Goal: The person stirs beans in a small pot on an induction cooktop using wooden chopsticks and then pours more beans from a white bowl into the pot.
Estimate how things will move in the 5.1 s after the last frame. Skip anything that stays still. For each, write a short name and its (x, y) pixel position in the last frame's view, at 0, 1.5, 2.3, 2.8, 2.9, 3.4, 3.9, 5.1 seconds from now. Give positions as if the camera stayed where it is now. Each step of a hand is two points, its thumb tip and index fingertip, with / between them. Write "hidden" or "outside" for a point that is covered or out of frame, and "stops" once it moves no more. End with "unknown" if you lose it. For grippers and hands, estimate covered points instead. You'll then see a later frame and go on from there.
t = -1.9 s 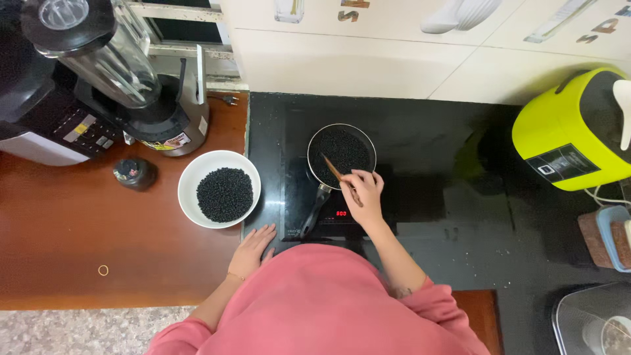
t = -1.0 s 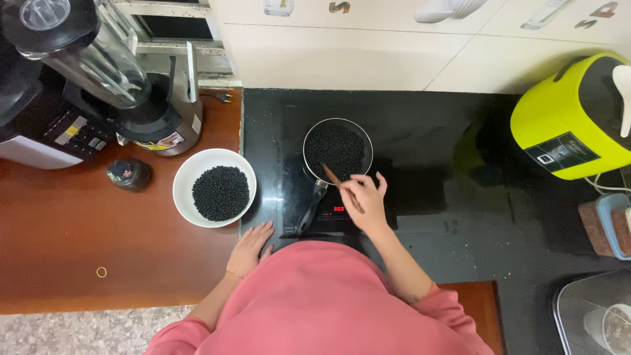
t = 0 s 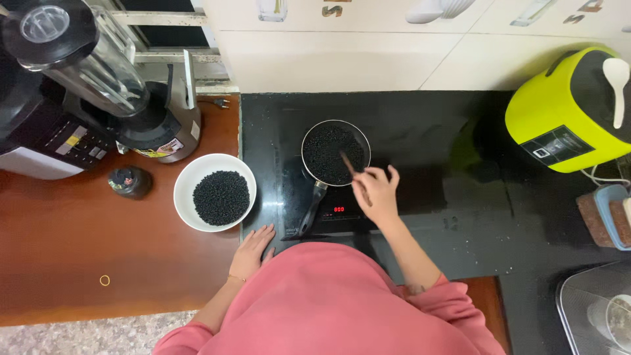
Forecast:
wooden chopsticks: (356, 177) (356, 158) (373, 171) (341, 196) (355, 190) (343, 192) (342, 194) (352, 178)
right hand: (353, 186)/(354, 185) (355, 161)/(356, 159) (373, 176)/(372, 176) (341, 202)/(342, 198) (354, 194)/(354, 192) (341, 195)/(342, 196) (341, 202)/(343, 202) (351, 188)/(351, 185)

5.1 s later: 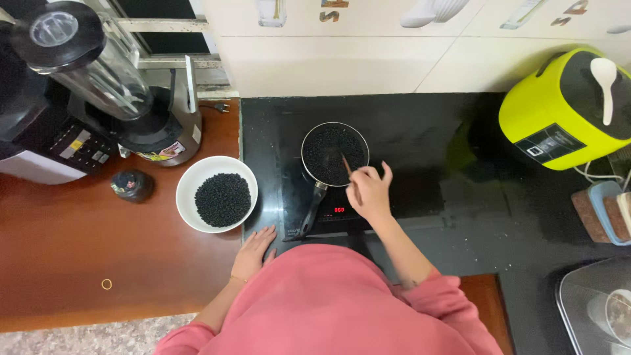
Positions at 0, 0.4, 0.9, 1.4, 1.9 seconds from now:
wooden chopsticks: (351, 177) (369, 170) (347, 180) (415, 199) (427, 198)
left hand: (279, 251)/(281, 234) (279, 252)/(280, 233) (280, 250)/(281, 232) (336, 207)/(330, 216) (336, 207)/(330, 217)
right hand: (350, 186)/(351, 184) (369, 177)/(367, 176) (347, 186)/(344, 181) (424, 207)/(420, 207) (439, 205)/(434, 206)

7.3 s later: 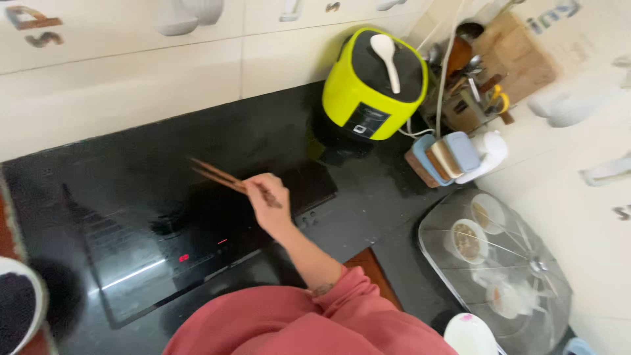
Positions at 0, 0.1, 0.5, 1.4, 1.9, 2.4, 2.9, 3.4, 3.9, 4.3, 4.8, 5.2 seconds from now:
wooden chopsticks: (235, 183) (240, 180) (232, 193) (175, 209) (188, 209) (167, 245) (189, 214) (181, 203) (154, 240) (196, 207) (186, 217) (180, 234)
small black-handled pot of beans: hidden (37, 332) (146, 212) (156, 201) stops
right hand: (252, 187)/(249, 188) (257, 186)/(253, 187) (249, 202)/(243, 203) (178, 221)/(177, 219) (192, 212)/(191, 210) (175, 247)/(175, 245) (191, 222)/(193, 220) (183, 207)/(184, 208) (160, 245)/(161, 243) (196, 213)/(198, 214) (188, 223)/(190, 222) (185, 241)/(188, 242)

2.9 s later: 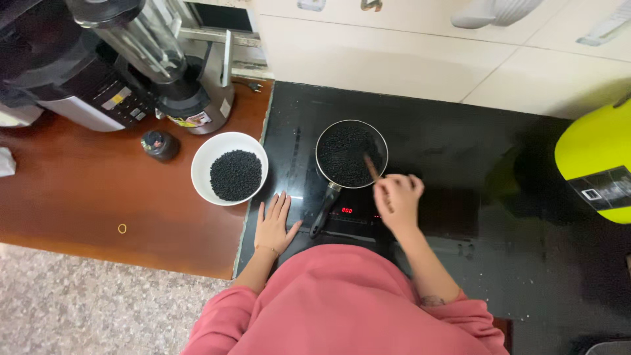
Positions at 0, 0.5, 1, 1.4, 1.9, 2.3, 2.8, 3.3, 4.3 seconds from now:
wooden chopsticks: (378, 181) (379, 170) (346, 186) (386, 179) (376, 183) (364, 193) (392, 183) (379, 190) (371, 181)
right hand: (376, 189)/(378, 188) (377, 174)/(379, 175) (347, 193)/(349, 191) (383, 183)/(384, 185) (374, 188)/(376, 189) (365, 200)/(366, 203) (391, 189)/(392, 192) (380, 193)/(382, 196) (369, 185)/(371, 188)

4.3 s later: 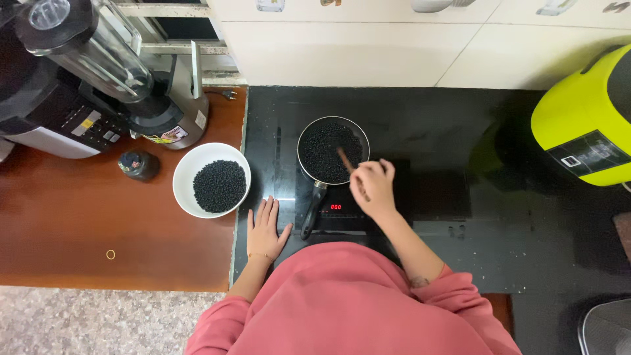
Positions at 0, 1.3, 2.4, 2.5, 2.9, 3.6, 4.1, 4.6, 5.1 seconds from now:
wooden chopsticks: (353, 175) (377, 162) (349, 190) (357, 184) (366, 183) (366, 184) (362, 184) (365, 168) (330, 189)
right hand: (352, 179)/(353, 182) (377, 167)/(380, 169) (352, 197)/(355, 195) (359, 191)/(361, 188) (364, 191)/(366, 187) (365, 194)/(365, 192) (359, 194)/(363, 189) (365, 180)/(366, 178) (333, 196)/(331, 192)

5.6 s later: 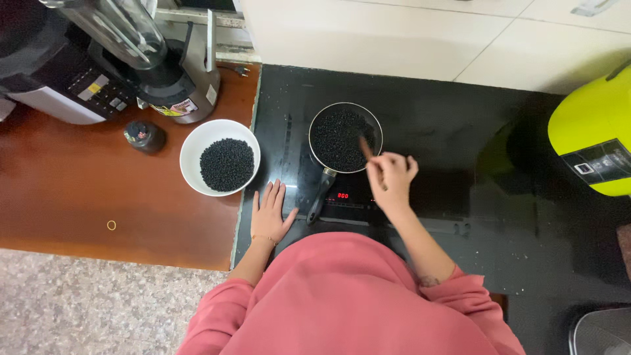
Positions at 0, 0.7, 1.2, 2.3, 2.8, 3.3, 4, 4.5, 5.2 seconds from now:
wooden chopsticks: (373, 162) (382, 168) (366, 155) (350, 162) (352, 169) (345, 165) (373, 151) (370, 145) (376, 163)
right hand: (369, 167)/(373, 165) (383, 170)/(383, 175) (365, 162)/(364, 162) (350, 162)/(356, 165) (353, 179)/(356, 175) (349, 177)/(353, 176) (372, 165)/(375, 167) (372, 156)/(376, 156) (382, 171)/(383, 170)

